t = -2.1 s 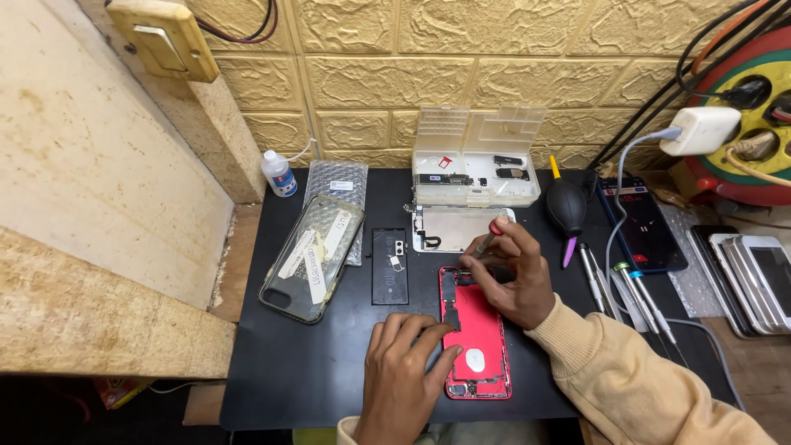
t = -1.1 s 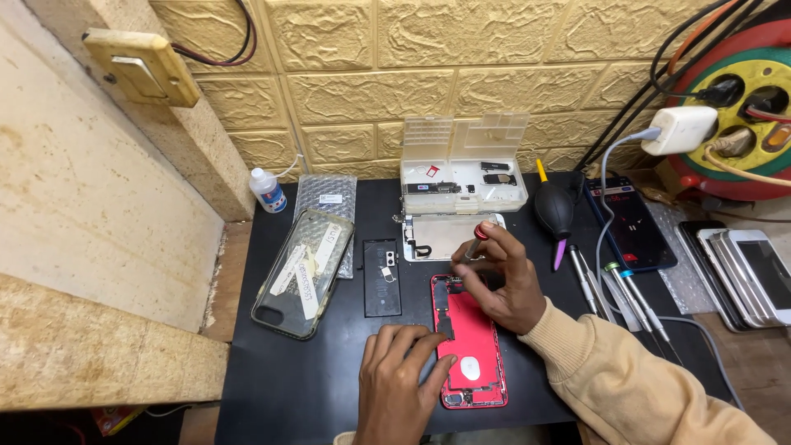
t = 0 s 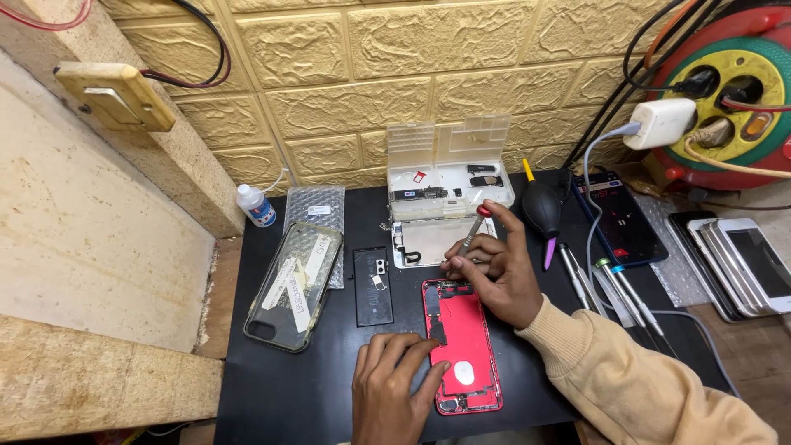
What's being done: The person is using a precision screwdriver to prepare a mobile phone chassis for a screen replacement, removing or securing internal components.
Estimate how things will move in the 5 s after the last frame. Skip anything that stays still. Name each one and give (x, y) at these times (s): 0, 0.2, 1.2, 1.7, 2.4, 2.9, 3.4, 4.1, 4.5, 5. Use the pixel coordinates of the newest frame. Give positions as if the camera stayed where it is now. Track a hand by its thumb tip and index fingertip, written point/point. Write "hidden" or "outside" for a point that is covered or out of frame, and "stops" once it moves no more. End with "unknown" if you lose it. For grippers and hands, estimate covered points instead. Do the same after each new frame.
red-capped precision screwdriver: (472, 232) (477, 229) (478, 246) (471, 248) (474, 248) (476, 245) (489, 234) (480, 241) stops
right hand: (457, 261)/(485, 205) (463, 257)/(500, 191) (469, 266)/(487, 222) (478, 263)/(481, 223) (464, 270)/(485, 226) (470, 269)/(487, 222) (474, 259)/(506, 205) (468, 265)/(493, 211) stops

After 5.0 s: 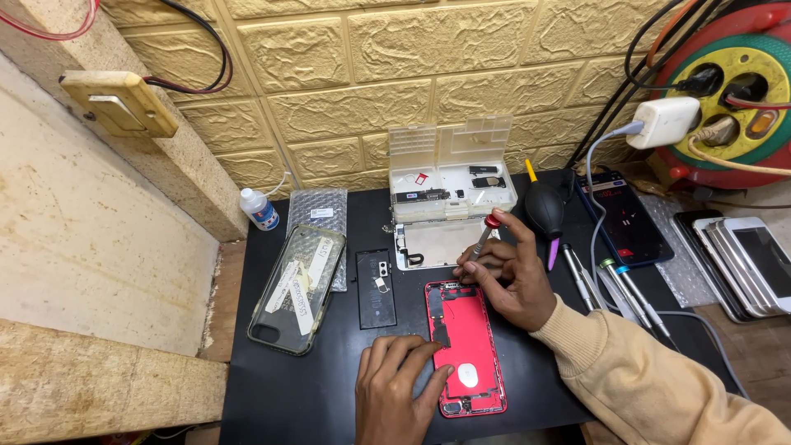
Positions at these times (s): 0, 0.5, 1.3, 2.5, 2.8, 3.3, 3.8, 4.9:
red-capped precision screwdriver: (481, 244) (479, 247) (480, 242) (479, 242) (479, 242) (471, 249) stops
right hand: (470, 268)/(494, 214) (468, 273)/(490, 221) (470, 265)/(493, 213) (469, 266)/(493, 211) (469, 265)/(494, 212) (462, 272)/(480, 228) (456, 276)/(472, 232) (458, 277)/(477, 231)

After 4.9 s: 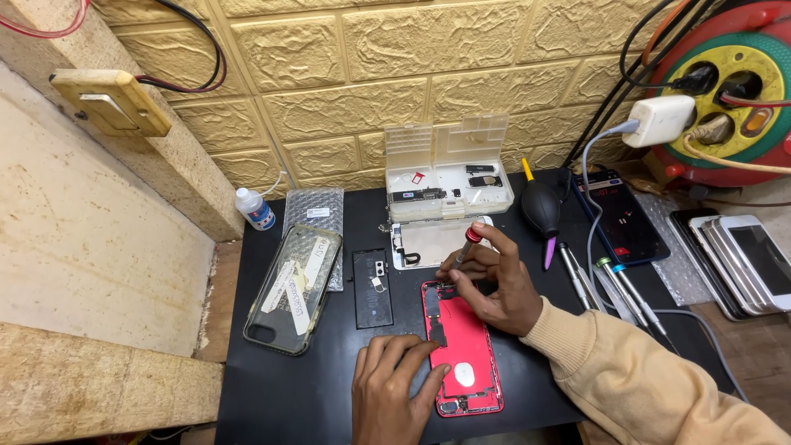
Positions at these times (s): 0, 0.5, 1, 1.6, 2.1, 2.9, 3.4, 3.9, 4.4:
right hand: (454, 276)/(473, 230) (458, 272)/(471, 226) (447, 280)/(470, 226) (462, 268)/(488, 218) (461, 269)/(481, 224) (466, 265)/(478, 222) (455, 272)/(480, 223) stops

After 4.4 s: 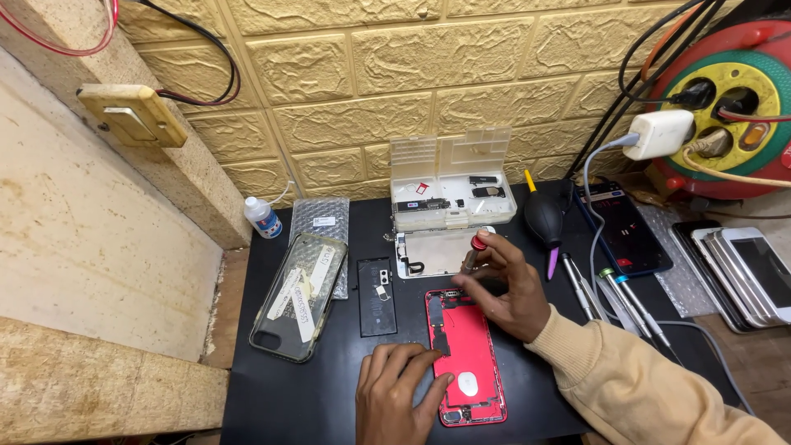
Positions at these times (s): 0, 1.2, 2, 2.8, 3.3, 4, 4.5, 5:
red-capped precision screwdriver: (472, 257) (472, 257) (475, 253) (477, 252) (483, 249) (458, 275) (478, 257) (466, 261)
right hand: (459, 283)/(483, 237) (460, 279)/(482, 234) (465, 275)/(485, 227) (466, 276)/(489, 226) (471, 271)/(499, 224) (455, 285)/(465, 260) (471, 274)/(489, 234) (457, 282)/(474, 244)

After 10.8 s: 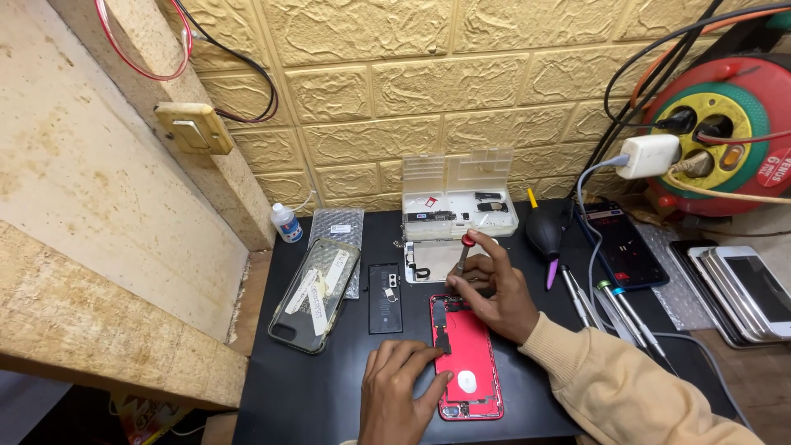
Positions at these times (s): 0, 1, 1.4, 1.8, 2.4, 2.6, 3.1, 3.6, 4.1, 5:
red-capped precision screwdriver: (461, 260) (450, 275) (462, 266) (468, 263) (476, 266) (475, 266) (474, 267) (471, 267) (472, 265) (466, 268)
right hand: (453, 283)/(470, 233) (453, 288)/(456, 262) (458, 284)/(466, 250) (462, 279)/(476, 241) (469, 283)/(486, 244) (467, 283)/(484, 245) (467, 283)/(484, 246) (464, 285)/(478, 246) (462, 286)/(481, 242) (457, 288)/(473, 248)

